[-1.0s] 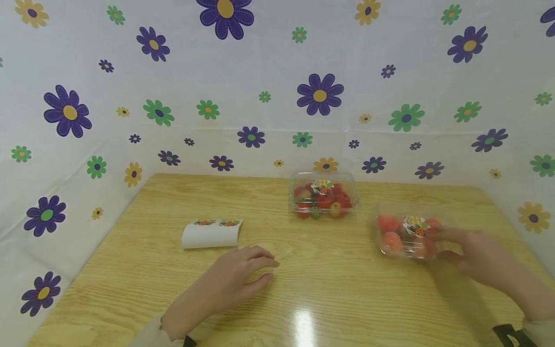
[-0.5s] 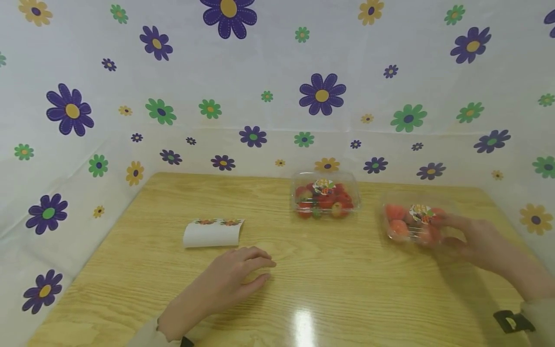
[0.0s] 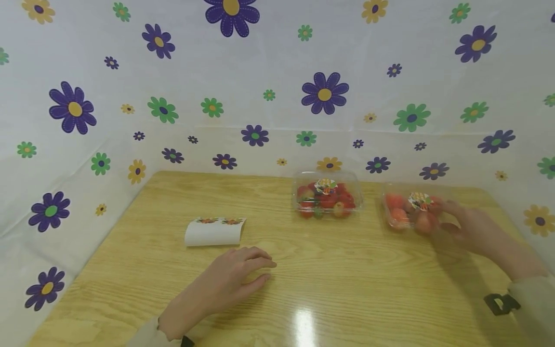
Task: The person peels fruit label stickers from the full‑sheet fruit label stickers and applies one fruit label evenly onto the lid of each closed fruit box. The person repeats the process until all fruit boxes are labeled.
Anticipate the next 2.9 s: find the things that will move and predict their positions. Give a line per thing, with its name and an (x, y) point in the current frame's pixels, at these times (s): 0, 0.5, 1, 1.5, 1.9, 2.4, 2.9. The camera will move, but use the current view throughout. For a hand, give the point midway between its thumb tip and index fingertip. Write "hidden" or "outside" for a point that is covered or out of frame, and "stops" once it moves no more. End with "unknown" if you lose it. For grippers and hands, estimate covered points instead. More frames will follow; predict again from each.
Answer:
white sheet of fruit label stickers: (215, 231) (215, 231) (215, 231) (215, 231) (215, 232) (213, 227) (222, 260)
left hand: (264, 266) (264, 265) (253, 253) (220, 233) (188, 231) (190, 222) (193, 246)
right hand: (415, 214) (411, 210) (411, 207) (410, 216) (412, 222) stops

